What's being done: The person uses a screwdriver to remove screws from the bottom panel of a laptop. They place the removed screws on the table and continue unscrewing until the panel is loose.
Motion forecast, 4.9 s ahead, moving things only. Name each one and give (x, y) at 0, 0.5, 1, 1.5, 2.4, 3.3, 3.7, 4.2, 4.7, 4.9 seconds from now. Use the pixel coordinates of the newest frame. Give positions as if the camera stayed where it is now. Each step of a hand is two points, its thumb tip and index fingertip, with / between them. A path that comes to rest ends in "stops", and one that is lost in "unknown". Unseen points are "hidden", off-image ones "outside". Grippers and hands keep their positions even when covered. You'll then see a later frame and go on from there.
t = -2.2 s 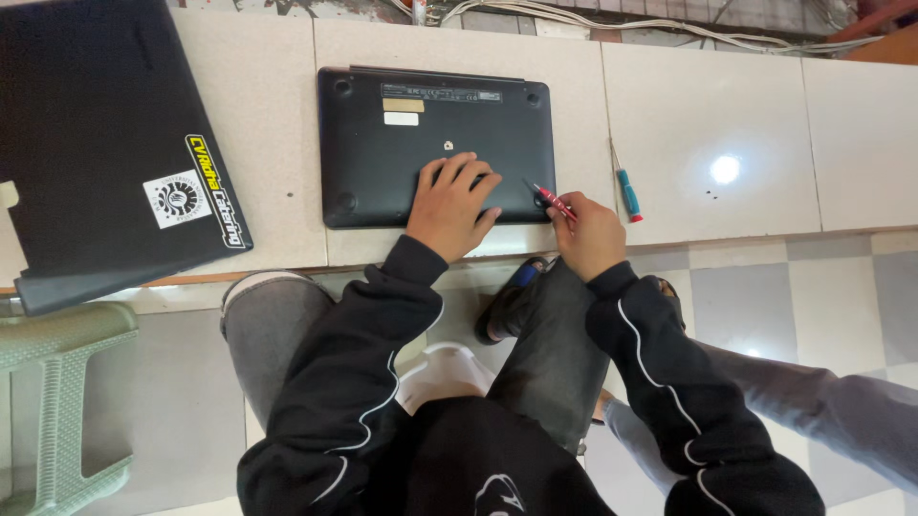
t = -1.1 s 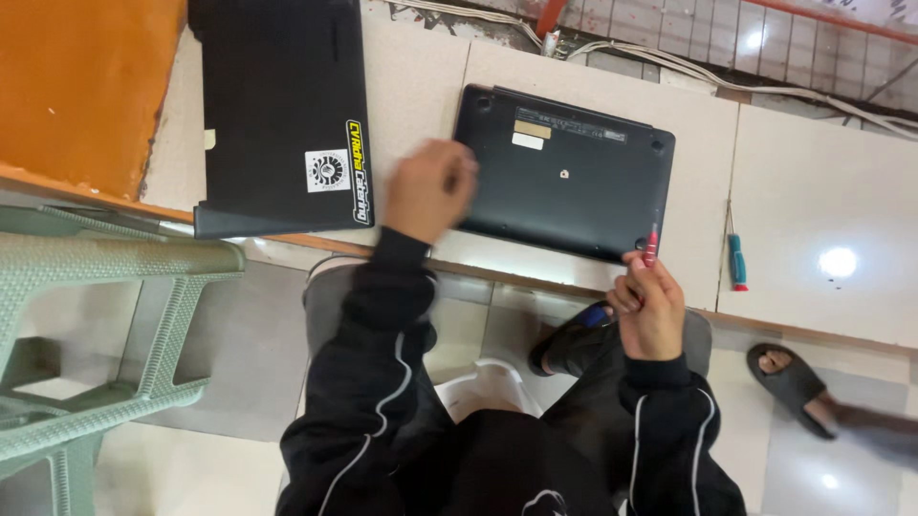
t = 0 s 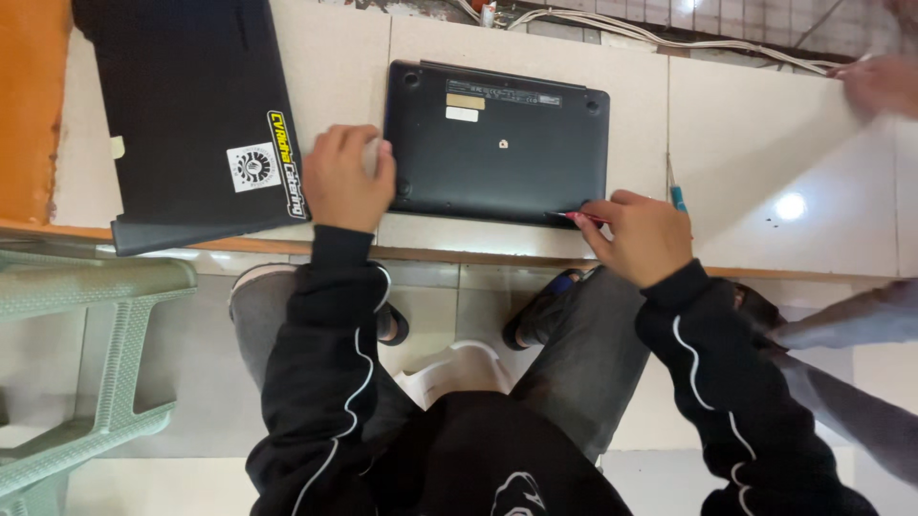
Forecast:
left hand: (385, 150)/(376, 137) (420, 164)/(415, 151) (420, 165)/(417, 152) (427, 172)/(417, 151) (428, 172)/(418, 152) (508, 225)/(491, 182) (516, 219)/(498, 176) stops
right hand: (580, 221)/(585, 217) (573, 223)/(581, 220) (557, 213)/(588, 214) (561, 204)/(561, 209) (557, 228)/(580, 203) (572, 210)/(571, 191) (589, 210)/(591, 193) (577, 205)/(595, 197) (576, 207)/(582, 194) (574, 207)/(596, 205)

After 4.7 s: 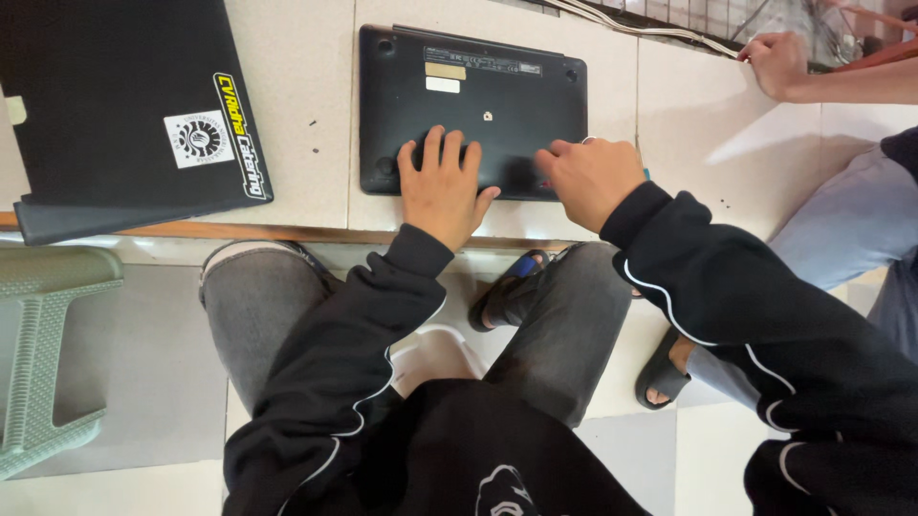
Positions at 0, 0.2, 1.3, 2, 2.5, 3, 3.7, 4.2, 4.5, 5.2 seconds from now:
red precision screwdriver: hidden hidden hidden (561, 180) (574, 197) (567, 210) (544, 221) (530, 228) (534, 212) (464, 172)
left hand: (491, 193)/(475, 151) (491, 193)/(475, 152) (490, 193)/(473, 154) (496, 197)/(499, 169) (497, 195)/(499, 169) (495, 194)/(499, 167) (485, 183)/(485, 181) (298, 122)/(305, 121) (310, 123)/(314, 112) (338, 127)/(340, 114)
right hand: (555, 185)/(560, 172) (553, 185)/(573, 184) (553, 189)/(550, 178) (554, 195)/(565, 176) (556, 206)/(564, 200) (560, 203)/(559, 199) (551, 217)/(543, 216) (541, 229)/(533, 229) (539, 209)/(534, 212) (463, 176)/(459, 169)

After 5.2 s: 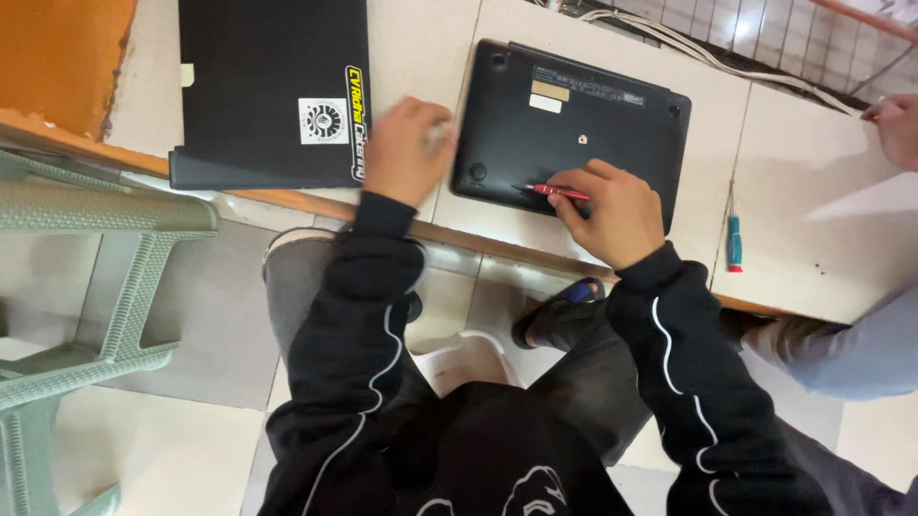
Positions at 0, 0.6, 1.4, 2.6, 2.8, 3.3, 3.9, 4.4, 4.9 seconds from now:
left hand: (447, 130)/(450, 118) (489, 181)/(478, 135) (492, 186)/(478, 137) (486, 192)/(479, 135) (482, 195)/(480, 134) (479, 192)/(481, 132) (470, 244)/(465, 194) (471, 226)/(463, 180) (482, 214)/(463, 179)
right hand: (556, 194)/(552, 186) (555, 207)/(557, 197) (530, 187)/(525, 198) (552, 194)/(536, 171) (546, 189)/(548, 174) (543, 187)/(539, 166) (522, 194)/(543, 193) (530, 199)/(547, 192) (538, 181)/(547, 177)

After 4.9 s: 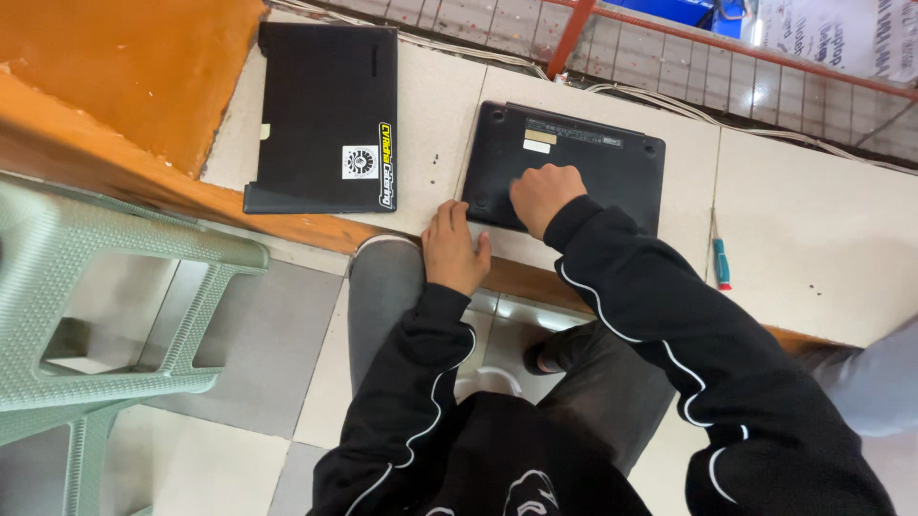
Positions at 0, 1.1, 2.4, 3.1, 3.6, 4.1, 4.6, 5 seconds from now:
red precision screwdriver: hidden hidden hidden (572, 230) (542, 245) stops
left hand: (482, 237)/(466, 207) (509, 242)/(506, 189) (503, 246)/(508, 224) (514, 231)/(513, 232) (494, 215)/(494, 213) (498, 222)/(499, 218) (502, 235)/(510, 222) (500, 235)/(509, 224)
right hand: (528, 207)/(535, 204) (532, 201)/(537, 196) (535, 231)/(547, 228) (567, 233)/(571, 232) (535, 251)/(541, 245) stops

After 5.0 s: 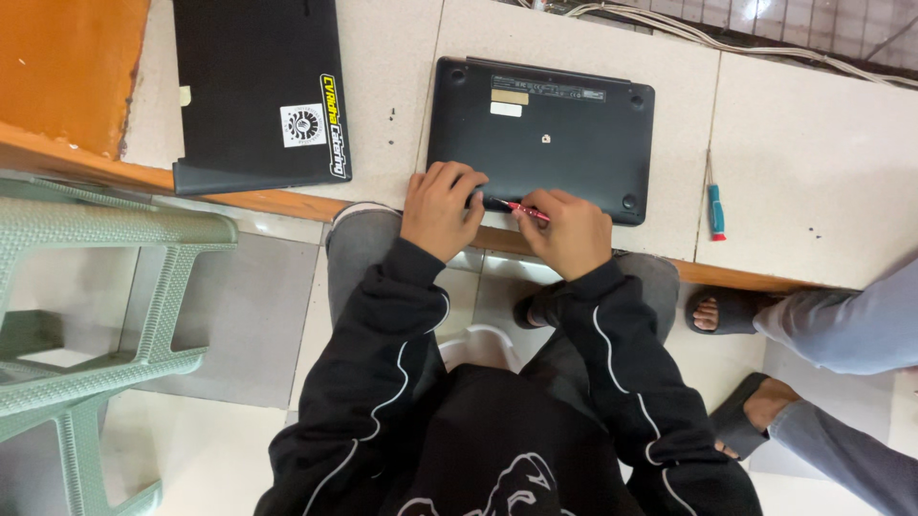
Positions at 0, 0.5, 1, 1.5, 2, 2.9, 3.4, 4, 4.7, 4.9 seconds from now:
red precision screwdriver: (525, 209) (531, 199) (525, 200) hidden hidden (534, 203) (510, 207) (553, 204) (659, 208) (574, 222)
teal-handled screwdriver: (714, 205) (714, 205) (714, 205) (714, 205) (714, 205) (714, 205) (714, 205) (714, 205) (593, 211) (515, 215)
left hand: (475, 199)/(484, 185) (475, 197)/(483, 182) (476, 198)/(482, 183) (476, 198)/(481, 183) (476, 199)/(482, 184) (479, 206)/(484, 185) (480, 205)/(484, 190) (483, 201)/(485, 191) (528, 210)/(535, 186) (522, 207)/(535, 194)
right hand: (520, 219)/(526, 212) (524, 206)/(533, 202) (520, 208)/(528, 201) (514, 192)/(526, 196) (517, 198)/(520, 189) (524, 210)/(531, 203) (509, 216)/(527, 216) (550, 209)/(555, 201) (586, 218)/(619, 220) (522, 236)/(553, 237)

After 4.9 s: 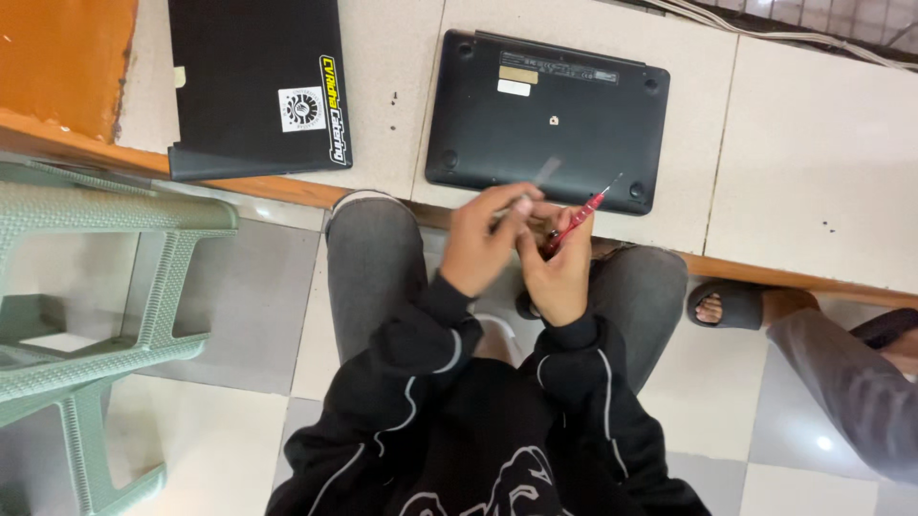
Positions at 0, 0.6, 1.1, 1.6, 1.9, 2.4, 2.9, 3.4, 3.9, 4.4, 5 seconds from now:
red precision screwdriver: (579, 216) (635, 215) (562, 196) (530, 181) (535, 188) (538, 192) (548, 194) (545, 193) (557, 190) (682, 172) (745, 169)
teal-handled screwdriver: (519, 209) (452, 197) (465, 191) (462, 190) (452, 191) (453, 193) (422, 161) (360, 136) (374, 120) (620, 194) (713, 210)
left hand: (527, 201)/(540, 187) (461, 207)/(465, 196) (463, 201)/(465, 192) (458, 204)/(466, 194) (455, 208)/(463, 197) (455, 204)/(462, 190) (426, 173)/(427, 173) (360, 141)/(360, 143) (373, 131)/(380, 113) (619, 203)/(627, 179) (440, 206)/(422, 175)
right hand: (526, 229)/(558, 231) (586, 221)/(612, 225) (563, 205)/(556, 185) (536, 190)/(528, 177) (535, 194)/(524, 180) (539, 197)/(529, 184) (550, 200)/(543, 187) (550, 202)/(543, 189) (557, 191)/(552, 184) (660, 173)/(659, 188) (724, 168)/(738, 188)

